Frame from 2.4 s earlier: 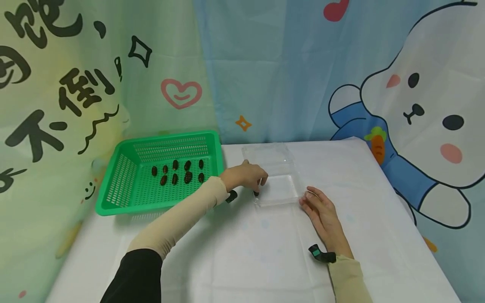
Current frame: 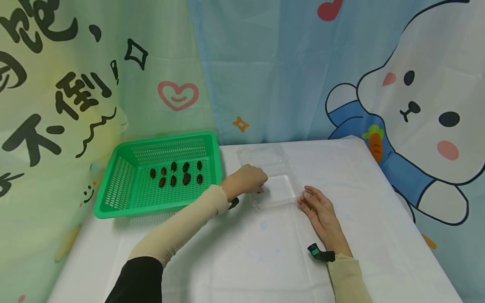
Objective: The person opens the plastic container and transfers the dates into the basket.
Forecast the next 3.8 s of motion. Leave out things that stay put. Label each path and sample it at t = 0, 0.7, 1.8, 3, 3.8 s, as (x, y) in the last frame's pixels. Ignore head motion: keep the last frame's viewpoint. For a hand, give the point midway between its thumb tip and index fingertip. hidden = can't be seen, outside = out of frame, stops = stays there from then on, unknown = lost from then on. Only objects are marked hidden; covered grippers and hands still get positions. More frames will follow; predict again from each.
dark brown date: hidden (253, 163) (193, 146) (155, 178) hidden
left hand: (265, 189) (259, 162) (202, 142) (166, 175) (164, 183)

